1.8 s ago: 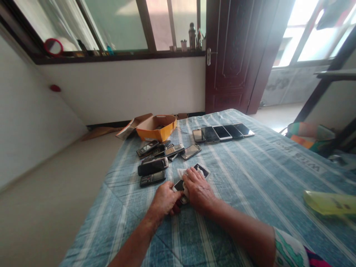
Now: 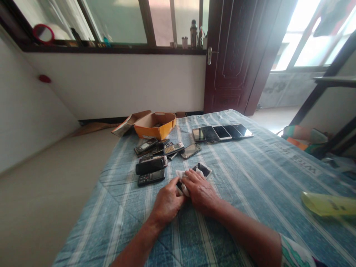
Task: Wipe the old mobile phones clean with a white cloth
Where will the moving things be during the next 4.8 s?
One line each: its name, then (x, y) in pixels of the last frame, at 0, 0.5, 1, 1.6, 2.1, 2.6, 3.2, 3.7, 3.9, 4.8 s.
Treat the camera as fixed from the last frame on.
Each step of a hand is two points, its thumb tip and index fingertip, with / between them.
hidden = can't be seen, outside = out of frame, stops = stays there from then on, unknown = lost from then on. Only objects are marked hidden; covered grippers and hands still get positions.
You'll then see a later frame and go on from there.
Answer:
left hand: (188, 196)/(185, 181) (188, 196)/(184, 185) (187, 196)/(183, 189) (184, 196)/(179, 179) (185, 196)/(184, 190) (188, 196)/(184, 191) (191, 195)/(184, 192) (190, 194)/(188, 178) (191, 194)/(189, 182) (193, 195)/(191, 186)
right hand: (189, 189)/(181, 181) (191, 186)/(183, 176) (189, 189)/(183, 188) (186, 197)/(179, 197) (187, 198)/(179, 199) (191, 193)/(185, 194) (195, 191)/(188, 191) (194, 195)/(187, 194) (193, 199)/(187, 194) (195, 176)/(195, 177)

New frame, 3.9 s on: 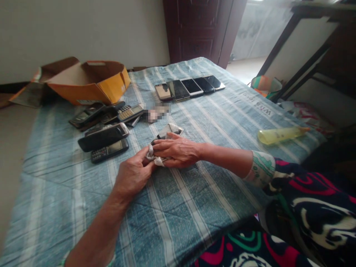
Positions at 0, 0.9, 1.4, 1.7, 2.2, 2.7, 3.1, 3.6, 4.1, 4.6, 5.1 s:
white smartphone: (165, 142) (161, 147) (165, 142) (164, 142) (165, 142) (164, 141) (162, 143) (162, 144) (161, 144) (161, 145) (159, 146)
white cloth: (155, 154) (157, 147) (152, 147) (152, 152) (152, 155) (151, 160) (152, 157) (150, 171) (152, 168) (156, 159) (156, 157)
left hand: (158, 160)/(156, 149) (161, 160)/(159, 152) (161, 160)/(158, 155) (160, 159)/(150, 152) (158, 161)/(152, 157) (157, 165)/(152, 159) (156, 165)/(155, 167) (145, 159)/(143, 159) (144, 160)/(142, 158) (148, 161)/(146, 158) (149, 162)/(148, 155)
right hand: (162, 164)/(155, 161) (161, 141)/(162, 143) (155, 157)/(159, 156) (165, 156)/(164, 163) (156, 156)/(158, 160) (159, 158)/(149, 161) (155, 164)/(153, 167) (154, 173)/(151, 174) (156, 166)/(152, 167) (160, 160)/(156, 159) (159, 155)/(157, 155)

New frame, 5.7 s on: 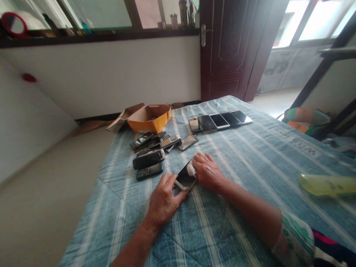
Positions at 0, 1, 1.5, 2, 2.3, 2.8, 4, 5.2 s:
white cloth: (192, 169) (185, 173) (180, 183) (179, 182) (185, 173) (192, 166) (190, 173) (189, 174)
right hand: (194, 169)/(191, 168) (187, 171)/(185, 173) (181, 182)/(179, 183) (179, 180)/(178, 181) (185, 172)/(185, 172) (192, 164)/(190, 161) (192, 174)/(188, 170) (189, 172)/(186, 170)

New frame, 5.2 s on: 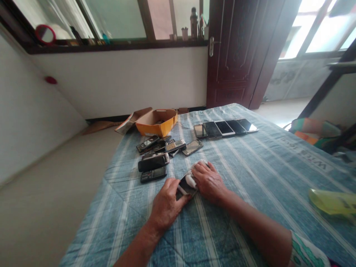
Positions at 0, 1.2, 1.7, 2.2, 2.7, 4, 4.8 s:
white smartphone: (194, 179) (193, 180) (194, 181) (209, 173) (210, 172) (209, 174) (207, 175)
white cloth: (192, 179) (188, 184) (194, 179) (197, 179) (196, 181) (194, 186) (214, 169)
left hand: (189, 194)/(185, 187) (188, 194)/(181, 192) (189, 195)/(187, 187) (195, 185)/(196, 175) (196, 186)/(196, 176) (192, 188)/(196, 179) (199, 190)/(197, 179)
right hand: (193, 178)/(190, 175) (190, 182)/(186, 179) (194, 177)/(194, 177) (200, 177)/(196, 173) (199, 178)/(194, 173) (198, 187)/(189, 181) (215, 170)/(213, 167)

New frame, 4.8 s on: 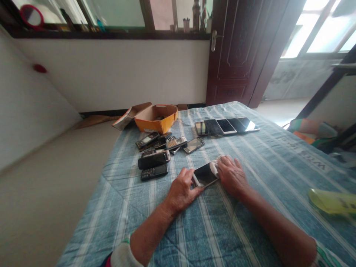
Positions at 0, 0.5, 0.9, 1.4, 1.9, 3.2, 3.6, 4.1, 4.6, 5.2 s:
white smartphone: (209, 174) (210, 173) (211, 172) (212, 167) (212, 155) (207, 145) (207, 145) (206, 146) stops
white cloth: (215, 167) (212, 167) (206, 173) (209, 166) (205, 156) (202, 145) (213, 139) (212, 140) (209, 141) (209, 143)
left hand: (201, 189)/(198, 177) (201, 187)/(198, 175) (201, 185)/(200, 174) (202, 179)/(202, 168) (202, 166)/(202, 158) (196, 150)/(198, 150) (196, 149)/(198, 147) stops
right hand: (217, 168)/(214, 165) (214, 168)/(211, 164) (207, 174)/(204, 169) (212, 168)/(208, 164) (208, 156)/(206, 157) (202, 148)/(197, 144) (212, 140)/(210, 136) (213, 140)/(210, 136) (211, 142)/(206, 137) (213, 143)/(207, 137)

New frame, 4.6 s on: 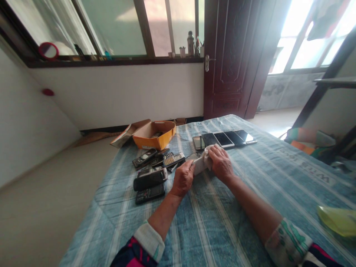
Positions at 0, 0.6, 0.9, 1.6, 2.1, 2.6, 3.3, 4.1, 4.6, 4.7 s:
white smartphone: (204, 162) (204, 163) (204, 164) (205, 163) (207, 164) (206, 164) (207, 165) (207, 172) stops
white cloth: (208, 156) (208, 158) (203, 162) (208, 159) (207, 159) (208, 159) (213, 155) (209, 168) stops
left hand: (195, 164)/(197, 162) (195, 164)/(197, 163) (196, 164)/(198, 164) (196, 164)/(198, 162) (198, 165)/(199, 163) (198, 165)/(200, 164) (197, 166)/(199, 165) (194, 171)/(196, 178) stops
right hand: (211, 157)/(206, 152) (213, 158)/(206, 152) (207, 162)/(201, 157) (210, 159)/(205, 154) (209, 160)/(204, 155) (210, 160)/(206, 154) (217, 156)/(211, 152) (209, 170)/(204, 169) (210, 165)/(205, 165) (211, 167)/(205, 165)

